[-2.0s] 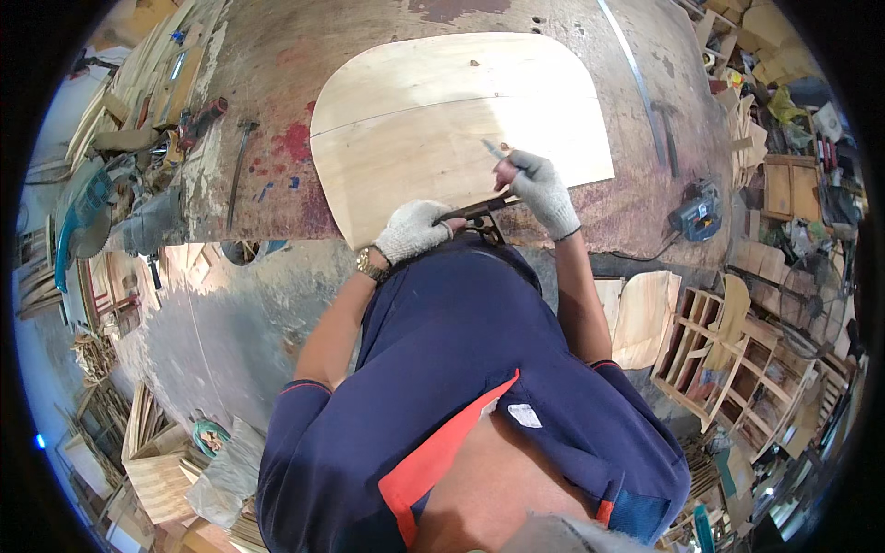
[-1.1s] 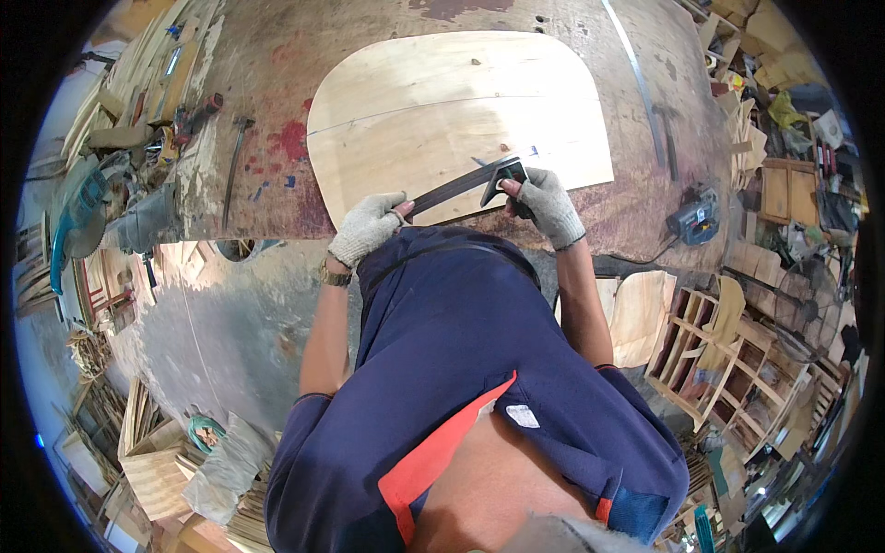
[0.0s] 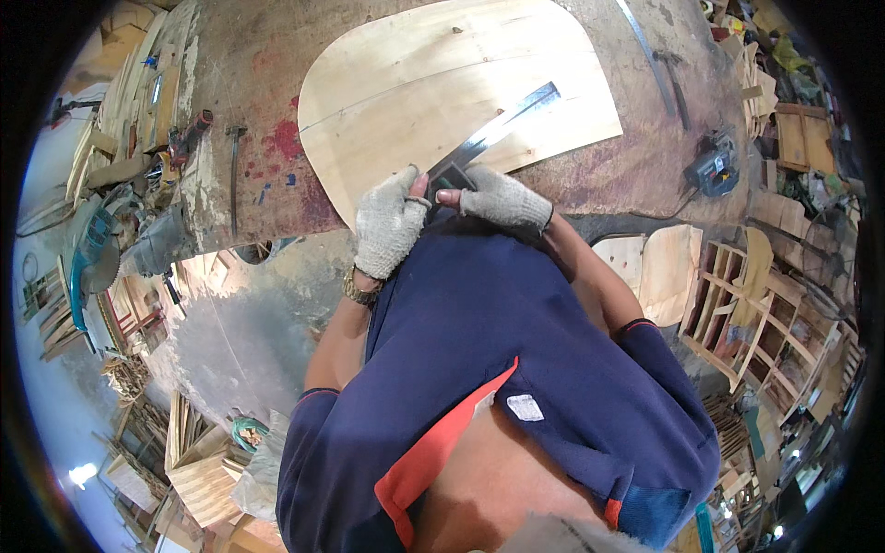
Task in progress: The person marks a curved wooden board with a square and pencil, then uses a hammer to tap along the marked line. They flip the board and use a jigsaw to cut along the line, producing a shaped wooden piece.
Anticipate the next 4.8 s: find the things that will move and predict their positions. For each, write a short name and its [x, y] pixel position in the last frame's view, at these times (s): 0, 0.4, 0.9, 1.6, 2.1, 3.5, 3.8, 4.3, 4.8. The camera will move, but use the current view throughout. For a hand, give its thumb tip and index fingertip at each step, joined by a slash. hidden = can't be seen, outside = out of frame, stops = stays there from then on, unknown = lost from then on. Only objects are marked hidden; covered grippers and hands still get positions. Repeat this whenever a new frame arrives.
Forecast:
metal combination square: [467, 153] [462, 148] [460, 147] [460, 148] [461, 147] [460, 151] [459, 150] [458, 151] [445, 162]
left hand: [426, 176]/[410, 193] [423, 179]/[406, 191] [421, 185]/[422, 174] [426, 182]/[427, 171] [428, 182]/[429, 169] [426, 188]/[427, 174] [426, 187]/[427, 173] [423, 187]/[425, 172] [408, 200]/[407, 184]
right hand: [434, 198]/[456, 201] [437, 184]/[447, 195] [440, 186]/[453, 204] [439, 192]/[448, 202] [440, 191]/[452, 205] [439, 197]/[456, 211] [437, 195]/[453, 209] [437, 200]/[453, 193] [421, 214]/[445, 214]

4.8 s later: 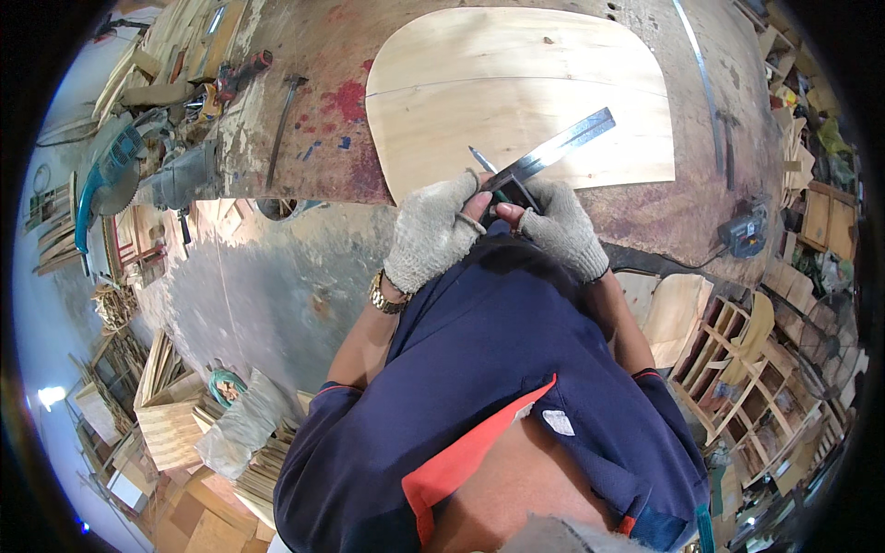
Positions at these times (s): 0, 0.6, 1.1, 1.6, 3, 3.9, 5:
metal combination square: [527, 167] [375, 121] [386, 110] [386, 109] [387, 111] [387, 106] [406, 205]
blue and silver pen: [483, 160] [515, 146] [475, 148] [477, 124] [457, 102] [476, 121] [517, 191]
left hand: [486, 195]/[485, 179] [352, 130]/[344, 132] [368, 112]/[362, 107] [370, 112]/[367, 107] [369, 114]/[365, 109] [369, 107]/[367, 101] [398, 209]/[403, 214]
right hand: [492, 212]/[509, 216] [487, 170]/[499, 146] [465, 138]/[468, 142] [470, 107]/[470, 115] [447, 99]/[449, 97] [468, 116]/[469, 117] [498, 213]/[503, 193]

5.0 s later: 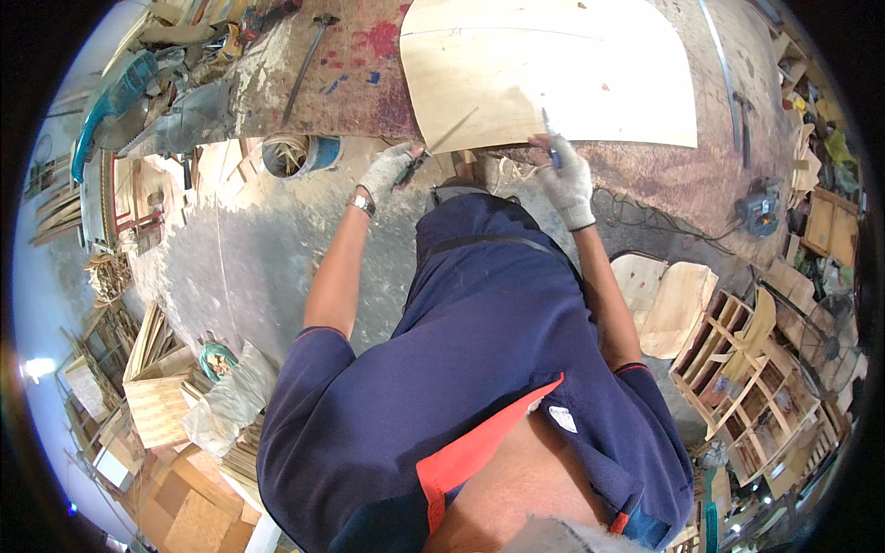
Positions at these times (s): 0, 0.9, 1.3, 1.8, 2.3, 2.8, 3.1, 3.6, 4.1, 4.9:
metal combination square: [430, 149] [446, 172] [420, 147] [430, 156] [448, 145] [429, 145] stops
blue and silver pen: [550, 135] [537, 171] [506, 140] [522, 147] [520, 139] [519, 131] [525, 134] stops
left hand: [422, 151]/[425, 159] [406, 168]/[425, 175] [379, 139]/[403, 156] [287, 55]/[294, 54] [445, 164]/[432, 153] [423, 147]/[398, 136] [426, 148]/[402, 117] [434, 156]/[417, 122] [434, 157]/[421, 127] [435, 157]/[422, 131]
right hand: [532, 153]/[537, 134] [458, 195]/[473, 180] [429, 162]/[446, 150] [444, 152]/[463, 145] [456, 161]/[466, 151] [513, 123]/[512, 117] [520, 127]/[517, 123] [519, 127]/[516, 126] [520, 130]/[517, 128] [521, 133]/[521, 133]

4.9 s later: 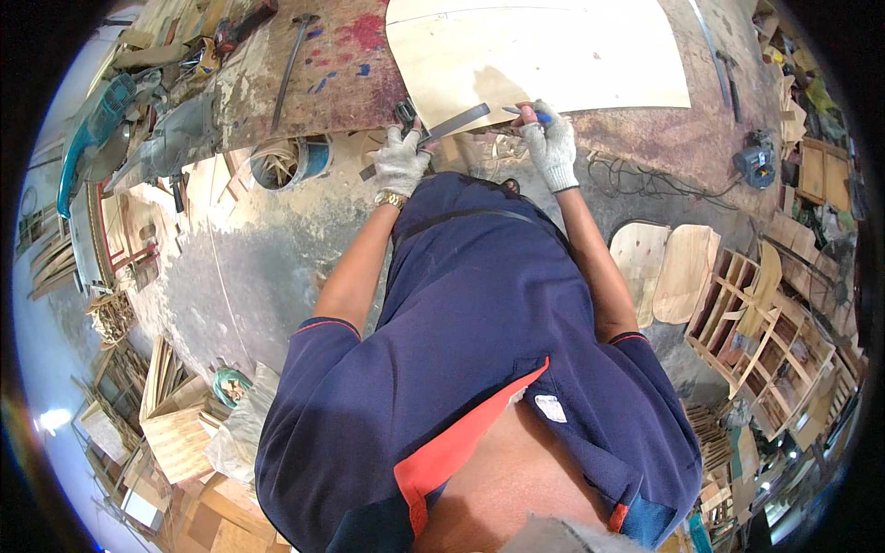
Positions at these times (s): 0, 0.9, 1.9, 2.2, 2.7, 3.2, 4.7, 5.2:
metal combination square: [433, 133] [438, 148] [431, 146] [426, 138] [438, 131] [438, 130] [447, 142] [448, 144]
blue and silver pen: [530, 113] [526, 126] [551, 117] [500, 121] [494, 115] [495, 114] [507, 133] [510, 132]
left hand: [434, 145]/[417, 120] [438, 164]/[424, 138] [419, 163]/[413, 142] [405, 149]/[400, 143] [425, 137]/[420, 137] [425, 137]/[420, 138] [436, 148]/[425, 146] [435, 150]/[426, 148]
right hand: [522, 108]/[521, 109] [522, 120]/[518, 121] [532, 108]/[533, 118] [493, 124]/[490, 118] [490, 123]/[488, 116] [494, 123]/[488, 102] [505, 142]/[500, 126] [506, 142]/[499, 126]

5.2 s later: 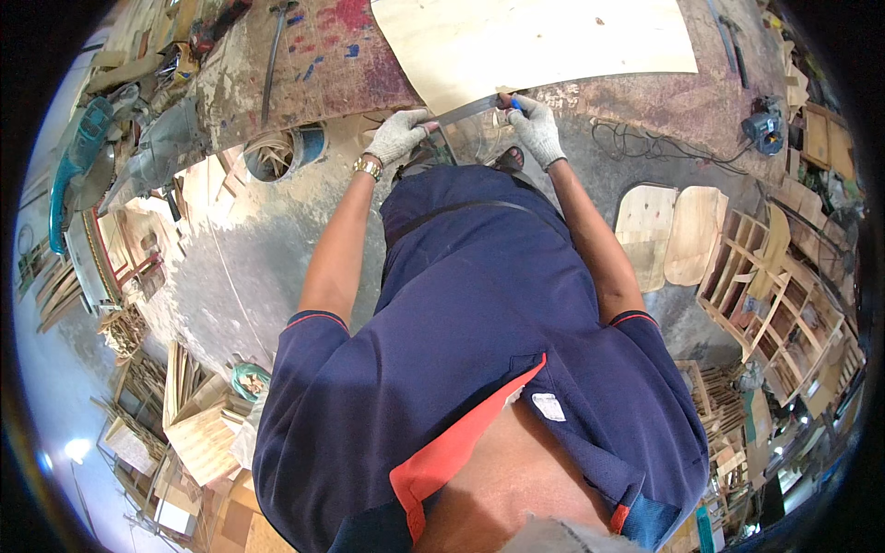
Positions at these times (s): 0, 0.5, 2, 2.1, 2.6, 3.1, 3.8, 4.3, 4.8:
metal combination square: [449, 119] [448, 119] [450, 115] [450, 116] [451, 116] [450, 117] [451, 117] [248, 83] [239, 88]
blue and silver pen: [513, 102] [513, 104] [528, 97] [528, 98] [527, 98] [528, 98] [540, 114] [576, 192] [626, 154]
left hand: [437, 127]/[427, 125] [437, 124]/[429, 123] [437, 123]/[428, 121] [436, 124]/[428, 124] [436, 122]/[430, 121] [436, 123]/[429, 124] [438, 127]/[430, 122] [245, 90]/[252, 94] [304, 71]/[281, 68]
right hand: [511, 113]/[502, 97] [512, 115]/[502, 99] [516, 96]/[513, 90] [515, 97]/[514, 91] [515, 99]/[514, 93] [515, 98]/[513, 92] [528, 109]/[529, 105] [573, 177]/[575, 169] [587, 137]/[616, 136]

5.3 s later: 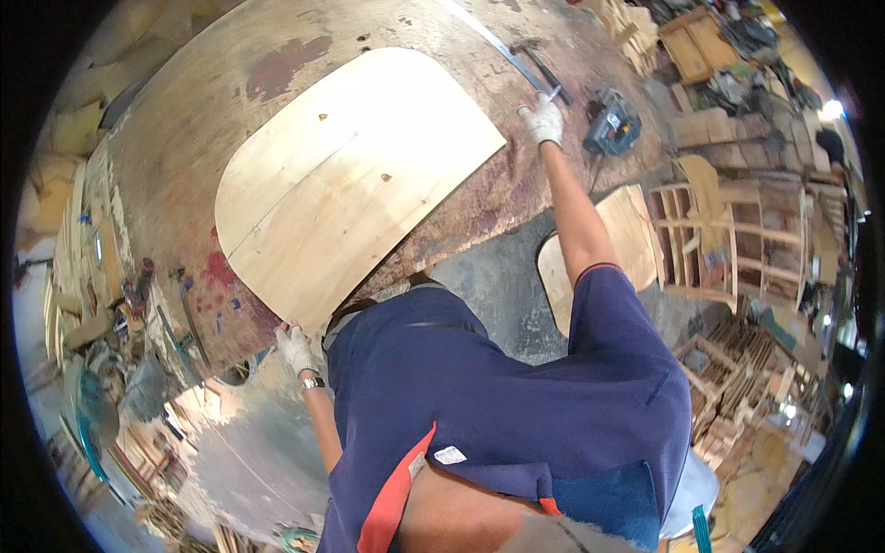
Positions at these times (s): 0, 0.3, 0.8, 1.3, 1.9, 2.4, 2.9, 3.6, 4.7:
blue and silver pen: [552, 95] [528, 129] [477, 202] [419, 287] [427, 330] [481, 327] [457, 304] [403, 270] [401, 264]
long steel ruler: [487, 35] [467, 18] [454, 34] [331, 222] [317, 319] [354, 284] [370, 292] [380, 284] [381, 281]
left hand: [295, 319]/[290, 319] [309, 325]/[305, 325] [307, 321]/[292, 328] [292, 269]/[272, 257] [290, 265]/[275, 236] [285, 255]/[259, 228] unknown
right hand: [519, 106]/[538, 94] [534, 89]/[543, 83] [509, 92]/[505, 91] [415, 321]/[420, 312] [409, 352]/[422, 346] [447, 344]/[465, 346] [420, 325]/[437, 316] [376, 298]/[383, 286] [377, 296]/[384, 280]

